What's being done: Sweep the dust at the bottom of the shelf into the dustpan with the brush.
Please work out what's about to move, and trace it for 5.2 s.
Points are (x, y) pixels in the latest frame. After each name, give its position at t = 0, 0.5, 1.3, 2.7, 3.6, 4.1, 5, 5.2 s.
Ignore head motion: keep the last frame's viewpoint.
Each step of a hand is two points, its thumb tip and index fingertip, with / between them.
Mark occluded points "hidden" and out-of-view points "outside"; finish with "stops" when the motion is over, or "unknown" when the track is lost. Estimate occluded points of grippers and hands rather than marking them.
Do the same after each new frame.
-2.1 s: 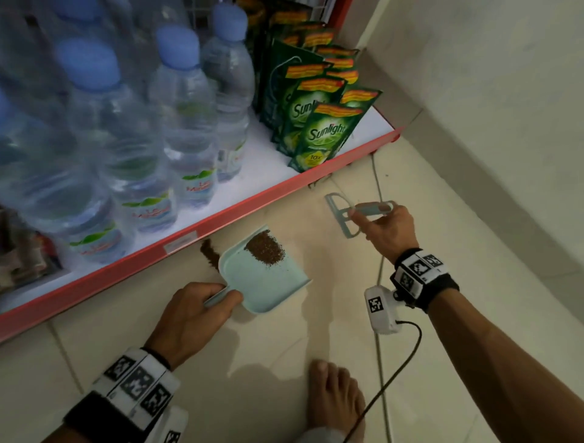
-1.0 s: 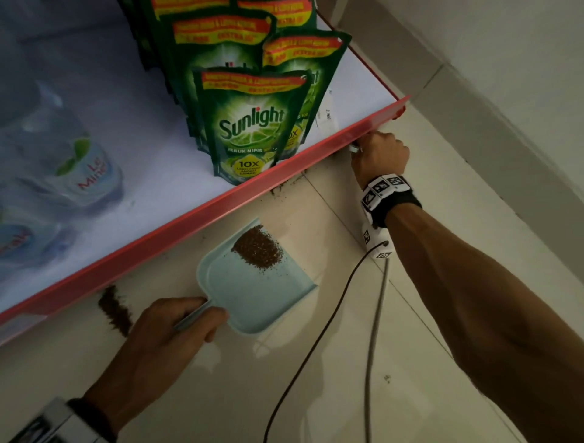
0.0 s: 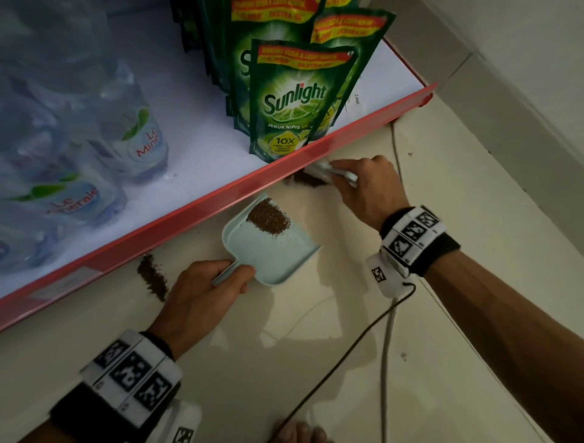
light blue dustpan: (269, 241) (266, 244) (276, 246) (267, 250) (294, 244) (296, 236) (304, 204) (298, 209)
small light blue hand brush: (328, 172) (350, 153) (332, 173) (336, 171) (374, 174) (371, 196) (365, 149) (337, 172)
left hand: (252, 268)/(239, 292) (249, 272)/(238, 292) (255, 270)/(243, 296) (250, 275)/(241, 306) (270, 268)/(260, 298) (275, 259)/(264, 288) (290, 223)/(282, 247) (286, 230)/(278, 256)
right hand: (338, 173)/(331, 170) (347, 150)/(344, 149) (340, 176)/(337, 184) (348, 179)/(344, 185) (383, 179)/(383, 192) (378, 199)/(372, 196) (366, 156)/(358, 152) (347, 172)/(336, 166)

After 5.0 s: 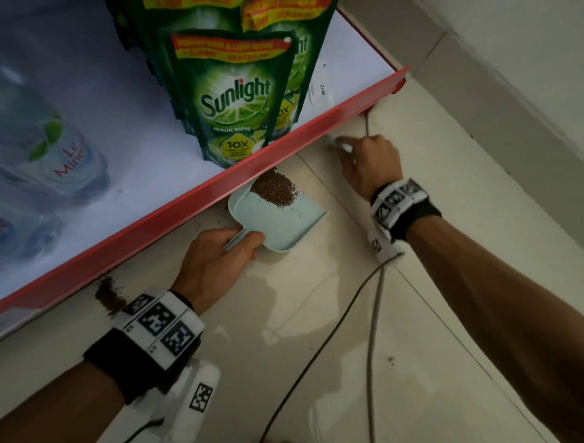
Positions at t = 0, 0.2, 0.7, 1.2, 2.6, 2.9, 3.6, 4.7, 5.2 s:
light blue dustpan: (276, 210) (270, 217) (239, 240) (176, 298) (126, 353) (131, 355) (98, 360) outside outside
small light blue hand brush: (341, 144) (311, 172) (308, 157) (303, 164) (312, 203) (211, 265) (200, 246) (152, 264) (139, 284)
left hand: (261, 233)/(254, 259) (258, 240)/(251, 269) (224, 266)/(219, 298) (161, 331)/(151, 371) (111, 397)/(107, 438) (115, 395)/(108, 442) (87, 401)/outside outside outside
right hand: (343, 152)/(336, 147) (320, 172)/(309, 166) (305, 158)/(299, 153) (310, 175)/(303, 168) (318, 212)/(318, 213) (224, 274)/(219, 267) (211, 253)/(195, 236) (157, 273)/(129, 260) (151, 289)/(124, 271)

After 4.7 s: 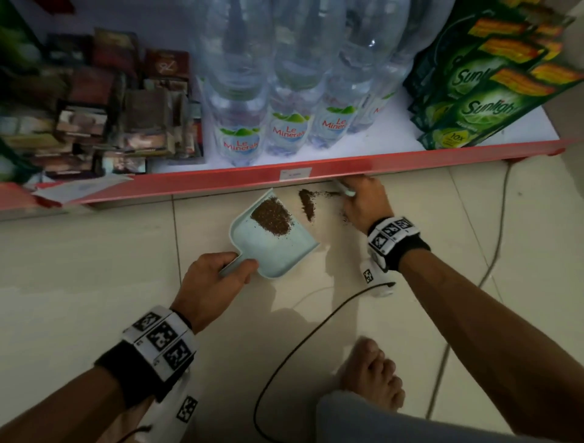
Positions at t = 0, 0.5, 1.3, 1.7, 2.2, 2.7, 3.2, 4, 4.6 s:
light blue dustpan: (271, 235) (254, 242) (279, 236) (282, 237) (270, 234) (269, 237) (263, 239) (258, 242) (270, 241)
small light blue hand brush: (345, 188) (354, 191) (361, 191) (369, 190) (373, 192) (344, 188) (318, 192) (305, 195) (366, 187)
left hand: (253, 260)/(244, 282) (235, 262)/(227, 285) (261, 258)/(251, 280) (263, 260)/(252, 284) (251, 258)/(241, 282) (251, 262)/(241, 284) (245, 264)/(235, 287) (240, 268)/(230, 291) (252, 264)/(240, 288)
right hand: (346, 195)/(331, 180) (360, 197)/(349, 180) (378, 209)/(360, 191) (386, 201)/(367, 185) (381, 193)/(368, 182) (344, 190)/(334, 176) (330, 199)/(309, 184) (320, 203)/(302, 190) (378, 192)/(362, 184)

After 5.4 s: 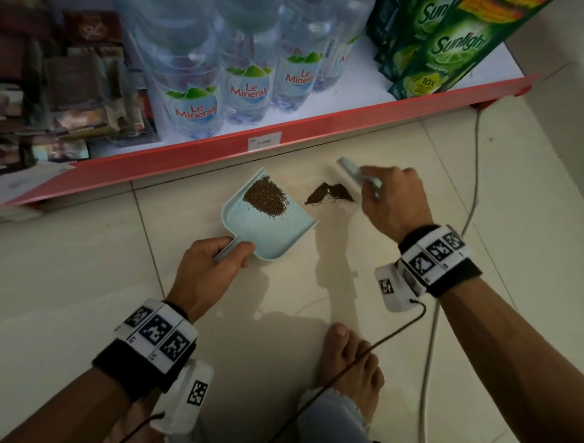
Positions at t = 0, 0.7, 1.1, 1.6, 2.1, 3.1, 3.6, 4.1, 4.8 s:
light blue dustpan: (266, 216) (263, 213) (256, 213) (251, 211) (251, 211) (243, 213) (244, 213) (237, 219) (236, 215)
small light blue hand brush: (357, 174) (339, 158) (331, 156) (356, 148) (333, 157) (327, 158) (317, 154) (338, 148) (299, 175)
left hand: (250, 242)/(241, 268) (246, 243)/(238, 267) (239, 242)/(232, 266) (233, 240)/(226, 266) (233, 240)/(226, 266) (225, 243)/(219, 269) (224, 242)/(218, 269) (220, 250)/(214, 275) (219, 246)/(213, 272)
right hand: (368, 181)/(356, 175) (356, 164)/(335, 151) (346, 162)/(326, 149) (374, 157)/(352, 139) (356, 168)/(331, 152) (347, 165)/(323, 149) (328, 162)/(309, 149) (349, 157)/(331, 142) (318, 177)/(293, 171)

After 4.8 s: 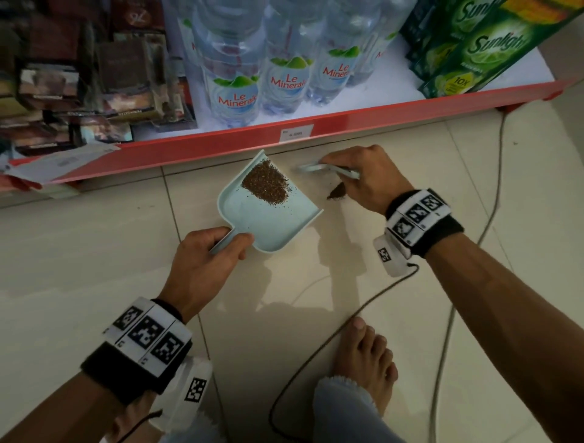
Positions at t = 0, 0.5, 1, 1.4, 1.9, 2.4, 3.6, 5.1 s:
light blue dustpan: (266, 204) (254, 208) (260, 207) (261, 207) (265, 209) (279, 207) (280, 221) (302, 215)
small light blue hand brush: (326, 168) (327, 167) (340, 163) (333, 169) (353, 159) (368, 151) (348, 142) (392, 173)
left hand: (249, 233)/(241, 258) (238, 237)/(229, 263) (244, 237)/(236, 262) (244, 236)/(236, 261) (250, 236)/(239, 263) (261, 234)/(251, 259) (262, 246)/(252, 268) (286, 236)/(279, 258)
right hand: (345, 172)/(320, 164) (340, 170)/(322, 158) (353, 165)/(336, 154) (349, 171)/(330, 160) (379, 163)/(356, 153) (392, 155)/(368, 143) (387, 149)/(357, 140) (409, 178)/(395, 167)

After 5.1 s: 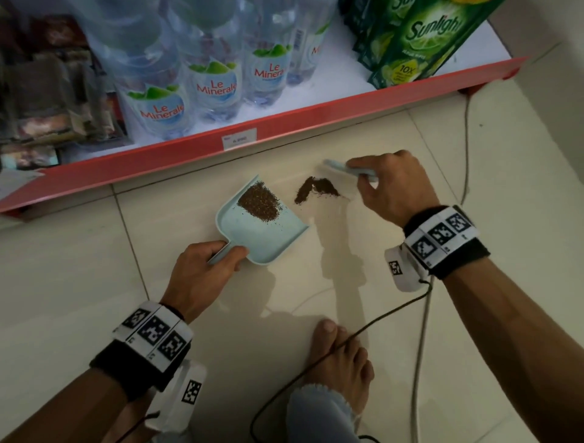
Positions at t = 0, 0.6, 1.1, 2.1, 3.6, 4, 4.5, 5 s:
light blue dustpan: (259, 222) (252, 234) (231, 247) (232, 246) (142, 251) (151, 242) (209, 236) (219, 226)
small light blue hand brush: (349, 169) (345, 174) (297, 190) (323, 183) (225, 224) (303, 186) (325, 184) (293, 171)
left hand: (243, 245)/(238, 268) (236, 259)/(229, 282) (214, 277)/(208, 301) (214, 276)/(207, 300) (117, 294)/(122, 313) (126, 286)/(130, 307) (185, 270)/(183, 291) (199, 255)/(197, 277)
right hand: (365, 173)/(351, 163) (346, 175)/(341, 181) (298, 181)/(307, 185) (325, 177)/(331, 176) (224, 217)/(229, 219) (302, 179)/(309, 178) (328, 176)/(335, 175) (294, 160)/(310, 171)

